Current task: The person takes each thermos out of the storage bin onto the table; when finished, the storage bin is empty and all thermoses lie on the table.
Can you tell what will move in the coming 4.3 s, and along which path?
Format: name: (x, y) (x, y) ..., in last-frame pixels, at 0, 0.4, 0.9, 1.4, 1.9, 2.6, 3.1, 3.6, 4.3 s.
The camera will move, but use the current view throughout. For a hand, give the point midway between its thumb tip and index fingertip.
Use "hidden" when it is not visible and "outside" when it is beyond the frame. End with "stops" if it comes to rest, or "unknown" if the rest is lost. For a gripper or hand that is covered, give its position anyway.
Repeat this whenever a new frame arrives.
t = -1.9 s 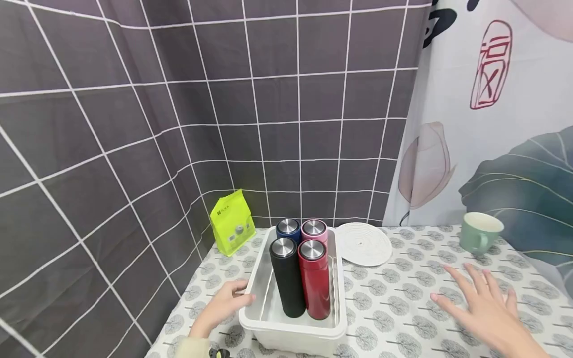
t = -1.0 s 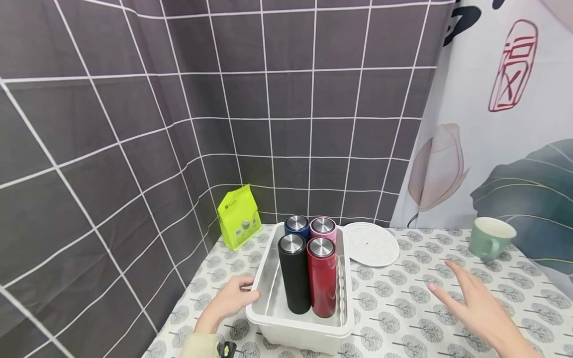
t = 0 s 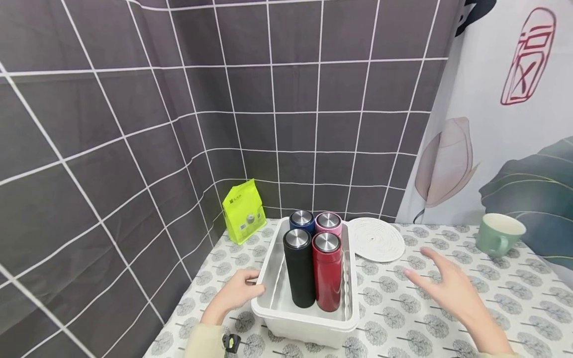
right hand: (419, 260) (403, 259) (382, 253) (358, 256) (343, 261) (333, 266) (332, 266) (331, 264) (330, 262)

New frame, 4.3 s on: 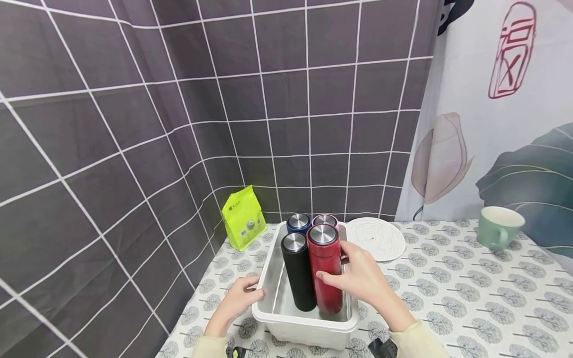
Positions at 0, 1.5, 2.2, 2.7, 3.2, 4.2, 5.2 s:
red thermos: (326, 270) (341, 241) (364, 229) (375, 226) (380, 231) (378, 243) (379, 246)
right hand: (327, 263) (346, 229) (368, 219) (379, 216) (383, 222) (382, 237) (383, 239)

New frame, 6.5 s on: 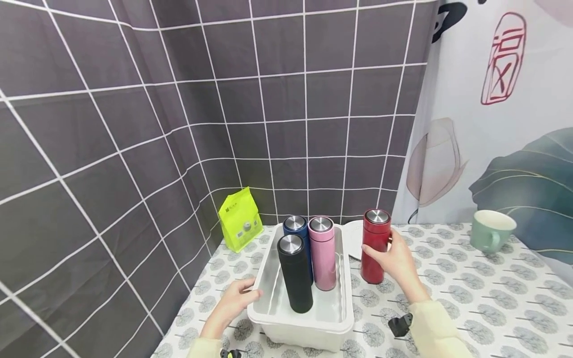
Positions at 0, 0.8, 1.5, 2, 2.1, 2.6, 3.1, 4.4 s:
right hand: (380, 238) (391, 229) (385, 222) (361, 228) (357, 230) (342, 237) (332, 240) (326, 242)

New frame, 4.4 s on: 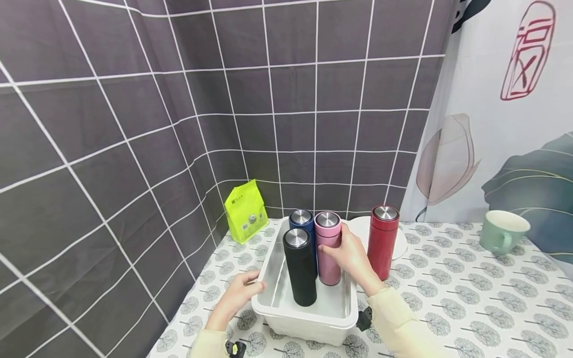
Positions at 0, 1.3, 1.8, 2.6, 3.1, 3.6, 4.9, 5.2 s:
pink thermos: (329, 250) (331, 245) (332, 241) (336, 233) (342, 228) (347, 221) (383, 225) (390, 226)
right hand: (332, 238) (336, 233) (339, 228) (344, 220) (351, 216) (357, 209) (391, 212) (398, 215)

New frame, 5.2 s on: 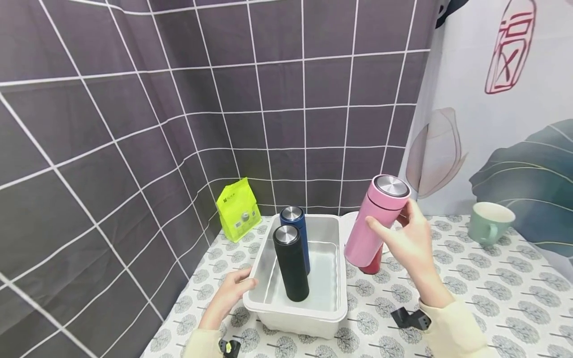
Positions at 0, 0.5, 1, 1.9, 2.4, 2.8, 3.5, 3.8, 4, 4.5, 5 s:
pink thermos: (376, 221) (387, 227) (391, 236) (401, 244) (406, 243) (410, 242) stops
right hand: (384, 209) (395, 213) (402, 223) (411, 228) (418, 229) (420, 229) (422, 230) (421, 230) (423, 230) (424, 232) (424, 236)

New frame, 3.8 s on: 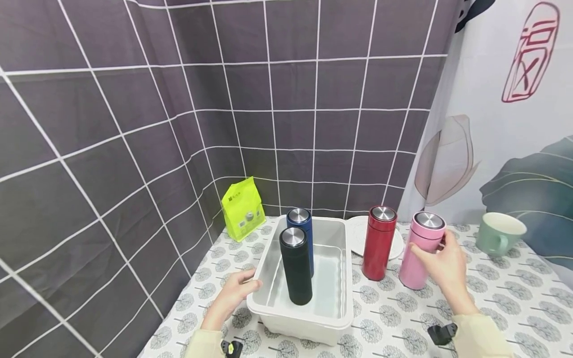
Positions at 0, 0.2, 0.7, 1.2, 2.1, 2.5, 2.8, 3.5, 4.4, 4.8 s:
right hand: (430, 238) (432, 237) (432, 240) (432, 244) (435, 242) (432, 239) (423, 239) (394, 239) (358, 244) (344, 248)

